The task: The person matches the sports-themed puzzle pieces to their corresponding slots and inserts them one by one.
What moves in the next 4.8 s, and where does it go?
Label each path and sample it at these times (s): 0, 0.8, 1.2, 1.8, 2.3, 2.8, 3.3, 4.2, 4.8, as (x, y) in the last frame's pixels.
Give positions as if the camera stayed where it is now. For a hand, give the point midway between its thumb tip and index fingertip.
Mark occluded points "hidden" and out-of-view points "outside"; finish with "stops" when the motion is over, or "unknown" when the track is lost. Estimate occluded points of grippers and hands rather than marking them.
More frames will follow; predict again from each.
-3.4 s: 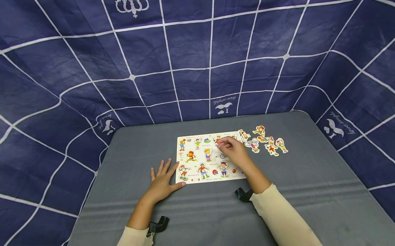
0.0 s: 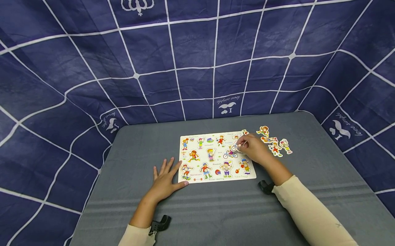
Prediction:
cyclist puzzle piece: (239, 148) (230, 153) stops
right hand: (239, 147) (229, 154) (228, 154) (228, 153) (237, 145) (253, 144) (271, 145) (278, 149) (278, 149)

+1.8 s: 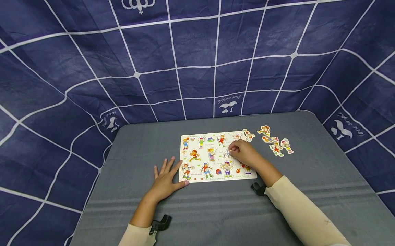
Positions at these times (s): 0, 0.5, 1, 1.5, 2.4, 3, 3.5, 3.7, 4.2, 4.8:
red-shirted soccer player puzzle piece: (276, 150) (276, 150) (276, 150) (276, 150) (276, 149) (277, 148) (274, 146) (268, 145) (254, 141) (237, 139)
right hand: (229, 152) (238, 145) (254, 144) (272, 145) (279, 149) (279, 149) (275, 147) (270, 145) (255, 142) (237, 138)

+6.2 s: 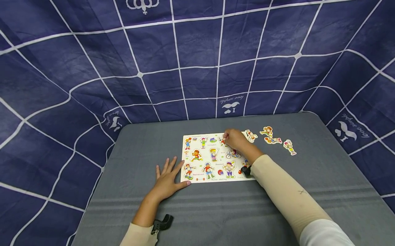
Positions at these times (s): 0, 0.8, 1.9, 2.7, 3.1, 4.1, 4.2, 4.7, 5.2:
green-shirted child puzzle piece: (289, 147) (289, 147) hidden (290, 146) (290, 146) (281, 143) (278, 143) (261, 141) (240, 138)
right hand: (224, 140) (228, 138) (269, 135) (289, 146) (292, 149) (282, 145) (279, 145) (260, 142) (239, 139)

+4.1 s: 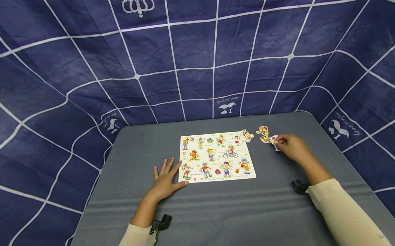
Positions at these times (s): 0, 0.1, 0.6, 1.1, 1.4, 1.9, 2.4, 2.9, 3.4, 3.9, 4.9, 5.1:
green-shirted child puzzle piece: (276, 142) (273, 141) (256, 140) (236, 138) (225, 137) (206, 138) (200, 142) stops
right hand: (277, 144) (274, 143) (256, 141) (235, 139) (223, 139) (203, 139) (198, 143) (198, 144) (202, 135) (221, 131) (261, 134) (265, 137)

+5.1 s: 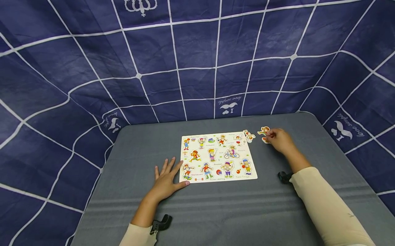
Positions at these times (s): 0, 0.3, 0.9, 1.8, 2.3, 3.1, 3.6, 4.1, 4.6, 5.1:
orange-haired girl in red and blue puzzle piece: (267, 140) (268, 140) (269, 140) (251, 137) (232, 138) (200, 139) (186, 142) stops
right hand: (267, 138) (270, 141) (271, 141) (250, 138) (230, 140) (197, 141) (184, 143) stops

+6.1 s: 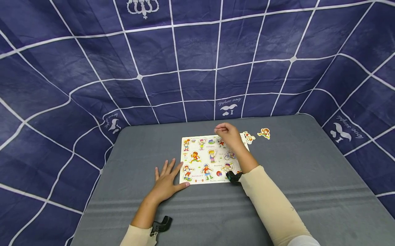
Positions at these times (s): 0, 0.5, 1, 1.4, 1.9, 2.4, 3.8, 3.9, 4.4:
white and red athlete puzzle piece: (249, 137) (249, 137) (249, 137) (248, 137) (247, 135) (242, 136) (238, 140) stops
right hand: (213, 129) (234, 127) (249, 134) (249, 136) (250, 134) (243, 137) (236, 142) (236, 142) (247, 133)

